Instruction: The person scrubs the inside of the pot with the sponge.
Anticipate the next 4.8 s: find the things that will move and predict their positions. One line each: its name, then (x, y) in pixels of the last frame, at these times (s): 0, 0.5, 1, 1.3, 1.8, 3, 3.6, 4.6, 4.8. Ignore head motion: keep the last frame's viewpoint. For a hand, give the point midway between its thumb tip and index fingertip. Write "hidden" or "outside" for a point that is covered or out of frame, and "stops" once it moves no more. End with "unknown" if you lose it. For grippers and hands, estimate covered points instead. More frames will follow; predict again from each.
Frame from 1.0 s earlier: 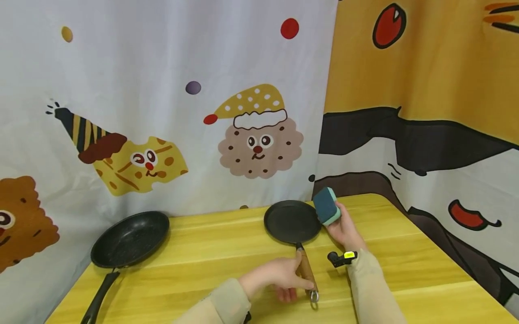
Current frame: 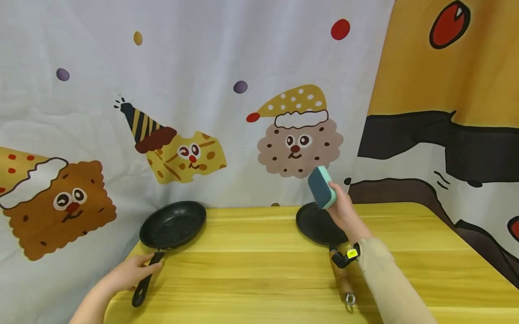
teal sponge with dark scouring side: (322, 187) (241, 199) (212, 212) (221, 212) (235, 215) (268, 215) (276, 215) (275, 216) (275, 223)
black frying pan with black handle: (173, 226) (170, 227) (179, 228) (191, 229) (210, 228) (246, 224) (256, 222) stops
left hand: (158, 259) (160, 267) (176, 270) (188, 272) (206, 273) (247, 267) (258, 265) (263, 267) (264, 267)
right hand: (328, 182) (245, 193) (216, 207) (222, 207) (237, 209) (269, 211) (279, 210) (272, 215) (271, 221)

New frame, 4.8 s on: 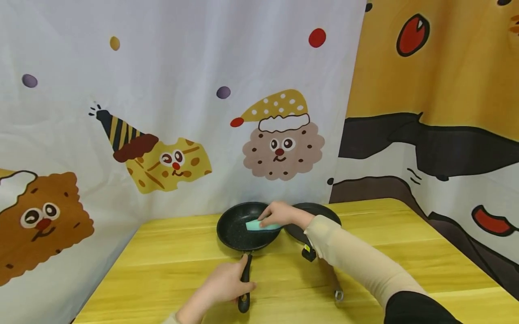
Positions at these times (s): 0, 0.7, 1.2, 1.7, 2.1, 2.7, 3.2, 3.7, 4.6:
teal sponge with dark scouring side: (263, 226) (265, 237) (258, 240) (246, 241) (239, 240) (234, 233) (235, 226) (242, 217) (260, 212)
right hand: (259, 224) (261, 242) (250, 243) (238, 240) (229, 238) (230, 239) (235, 232) (246, 221) (268, 218)

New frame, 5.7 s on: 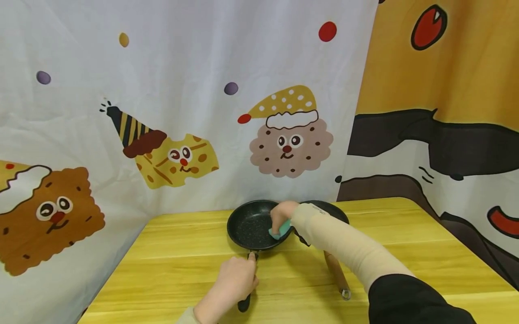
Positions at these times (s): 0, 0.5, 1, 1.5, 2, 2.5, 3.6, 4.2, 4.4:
teal sponge with dark scouring side: (281, 229) (277, 236) (264, 241) (250, 237) (244, 226) (251, 214) hidden (279, 233) (279, 235)
right hand: (281, 232) (274, 237) (258, 244) (247, 243) (244, 230) (254, 221) (274, 228) (275, 238) (274, 238)

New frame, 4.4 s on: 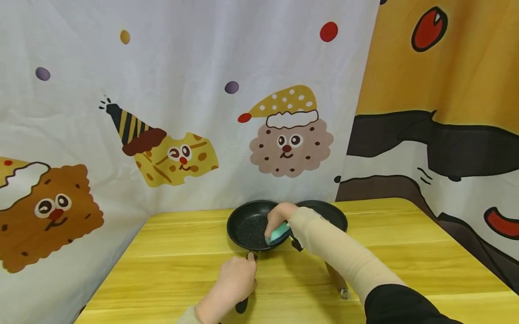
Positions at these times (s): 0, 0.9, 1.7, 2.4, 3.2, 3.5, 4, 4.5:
teal sponge with dark scouring side: (278, 234) (244, 233) (256, 222) (276, 197) (327, 194) (346, 195) (367, 201) hidden
right hand: (273, 237) (245, 239) (256, 225) (275, 198) (327, 193) (347, 194) (367, 199) unknown

